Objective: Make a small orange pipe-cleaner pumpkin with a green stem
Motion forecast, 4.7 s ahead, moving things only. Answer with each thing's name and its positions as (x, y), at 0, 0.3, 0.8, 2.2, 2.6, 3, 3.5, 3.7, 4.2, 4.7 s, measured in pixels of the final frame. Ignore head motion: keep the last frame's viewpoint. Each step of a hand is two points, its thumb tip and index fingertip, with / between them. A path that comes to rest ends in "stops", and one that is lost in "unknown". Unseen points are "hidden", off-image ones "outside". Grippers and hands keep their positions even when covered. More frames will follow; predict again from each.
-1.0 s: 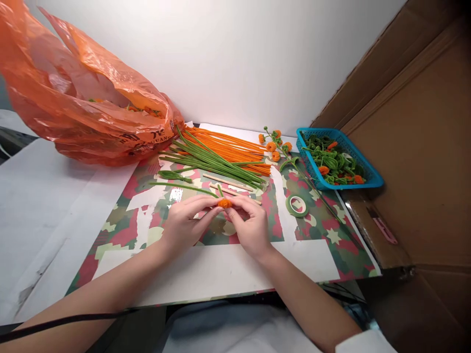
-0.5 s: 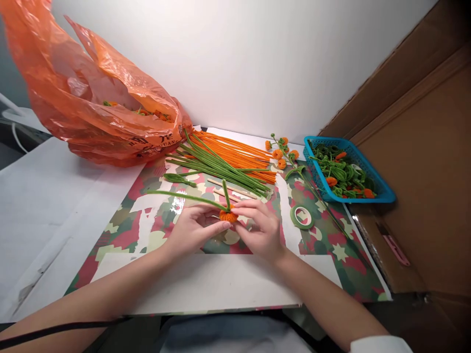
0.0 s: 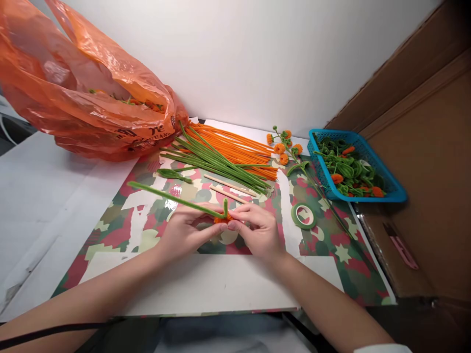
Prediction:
orange pipe-cleaner pumpkin with green stem: (224, 218) (225, 214) (222, 217) (223, 221) (230, 230) (227, 222) (221, 222) stops
left hand: (227, 225)/(228, 220) (230, 222)/(231, 213) (228, 222)/(232, 213) (233, 225)/(224, 226) (235, 229)/(234, 233) (230, 228)/(231, 220) (228, 211)/(217, 221) (229, 215)/(219, 224) (230, 215)/(232, 214) (231, 214)/(218, 223)
right hand: (229, 222)/(225, 216) (232, 215)/(229, 201) (230, 215)/(225, 219) (234, 227)/(215, 231) (232, 219)/(232, 209) (233, 210)/(232, 214) (229, 225)/(228, 231) (228, 231)/(229, 237) (229, 221)/(231, 216) (236, 222)/(221, 227)

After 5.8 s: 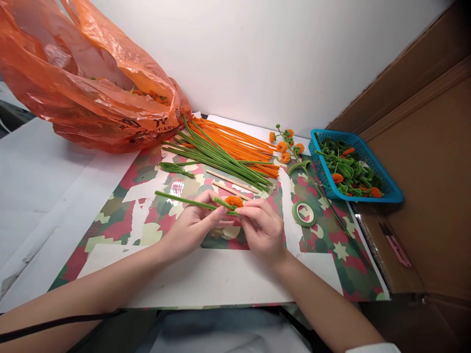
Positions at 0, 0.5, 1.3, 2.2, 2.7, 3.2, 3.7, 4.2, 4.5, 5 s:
orange pipe-cleaner pumpkin with green stem: (233, 204) (228, 205) (228, 204) (229, 204) (224, 201) (231, 214) (232, 223) (233, 218) (233, 219) (228, 219)
left hand: (232, 209)/(225, 210) (228, 206)/(220, 213) (225, 208)/(221, 214) (223, 212)/(225, 216) (224, 201)/(219, 206) (239, 220)/(240, 216) (238, 222)/(244, 226) (236, 216)/(234, 220) (235, 216)/(234, 220) (234, 213)/(226, 222)
right hand: (244, 213)/(233, 216) (236, 213)/(233, 215) (235, 210)/(235, 217) (234, 207)/(235, 217) (237, 204)/(235, 202) (236, 209)/(234, 214) (238, 204)/(235, 197) (238, 206)/(238, 207) (240, 210)/(240, 208) (237, 224)/(237, 227)

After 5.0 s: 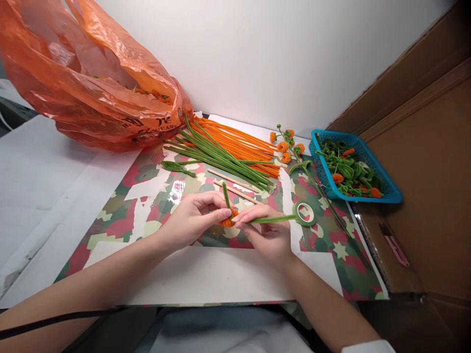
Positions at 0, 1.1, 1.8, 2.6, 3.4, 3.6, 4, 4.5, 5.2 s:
orange pipe-cleaner pumpkin with green stem: (230, 217) (231, 213) (230, 214) (231, 205) (224, 210) (227, 210) (229, 199) (223, 193) (227, 206)
left hand: (236, 212)/(228, 220) (234, 212)/(233, 217) (231, 200)/(228, 203) (227, 208)/(227, 213) (234, 199)/(224, 208) (231, 200)/(225, 211) (223, 208)/(232, 210) (218, 194)/(221, 197) (234, 213)/(237, 202)
right hand: (238, 222)/(239, 225) (243, 218)/(226, 217) (237, 212)/(239, 212) (232, 209)/(246, 213) (234, 210)/(228, 211) (236, 208)/(230, 210) (229, 200)/(233, 212) (232, 203)/(233, 210) (237, 205)/(232, 209)

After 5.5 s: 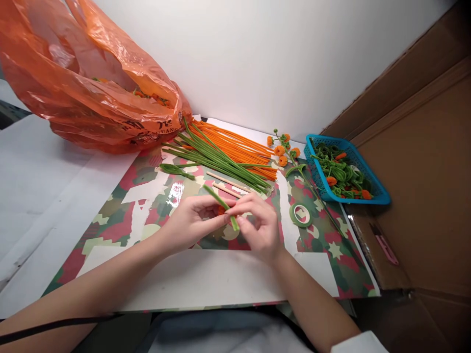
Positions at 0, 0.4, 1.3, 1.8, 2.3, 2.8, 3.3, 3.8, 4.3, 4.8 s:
left hand: (233, 217)/(238, 208) (233, 221)/(236, 215) (234, 214)/(229, 214) (233, 207)/(222, 211) (233, 214)/(222, 215) (229, 203)/(221, 207) (226, 204)/(228, 205) (227, 209)/(230, 210) (225, 209)/(229, 209) (233, 215)/(231, 218)
right hand: (239, 214)/(228, 211) (230, 213)/(225, 211) (237, 212)/(232, 216) (229, 207)/(227, 210) (232, 205)/(230, 207) (234, 208)/(231, 202) (229, 210)/(228, 208) (227, 211)/(228, 212) (231, 212)/(228, 210) (232, 212)/(228, 215)

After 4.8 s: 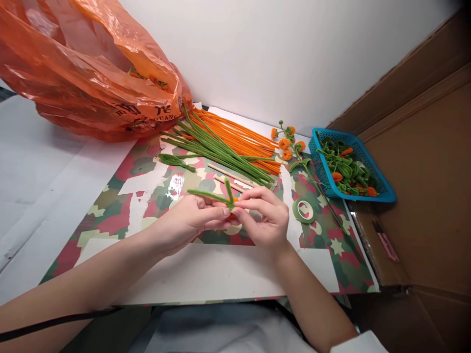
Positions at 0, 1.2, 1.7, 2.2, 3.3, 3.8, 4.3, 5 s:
orange pipe-cleaner pumpkin with green stem: (231, 205) (231, 207) (229, 213) (228, 217) (231, 206) (226, 202) (228, 204) (230, 195)
left hand: (236, 210)/(235, 213) (237, 212)/(225, 207) (234, 208)/(224, 207) (233, 211)/(224, 208) (238, 213)/(233, 205) (236, 204)/(230, 200) (238, 207)/(234, 200) (229, 198)/(225, 199)
right hand: (236, 207)/(231, 210) (240, 209)/(238, 212) (240, 210)/(236, 212) (231, 226)/(233, 230) (235, 216)/(237, 219) (236, 220)/(225, 223) (233, 212)/(230, 218) (236, 205)/(233, 208)

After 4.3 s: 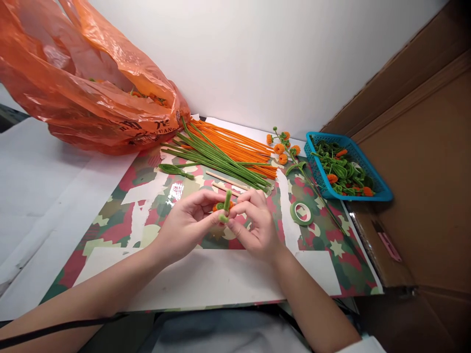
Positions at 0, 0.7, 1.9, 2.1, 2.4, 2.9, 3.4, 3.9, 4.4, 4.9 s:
orange pipe-cleaner pumpkin with green stem: (224, 209) (226, 201) (223, 200) (224, 205) (222, 202) (226, 204) (229, 219) (227, 224) (226, 217) (222, 212)
left hand: (233, 212)/(230, 205) (225, 203)/(222, 204) (222, 204)/(220, 207) (218, 212)/(221, 217) (220, 204)/(220, 208) (227, 202)/(222, 209) (231, 221)/(232, 214) (233, 220)/(225, 218) (230, 214)/(222, 218) (229, 209)/(221, 216)
right hand: (229, 217)/(227, 222) (232, 210)/(229, 212) (227, 207)/(225, 219) (225, 209)/(229, 222) (222, 213)/(227, 226) (225, 210)/(229, 211) (231, 204)/(226, 199) (228, 209)/(229, 212) (231, 213)/(230, 215) (224, 222)/(217, 230)

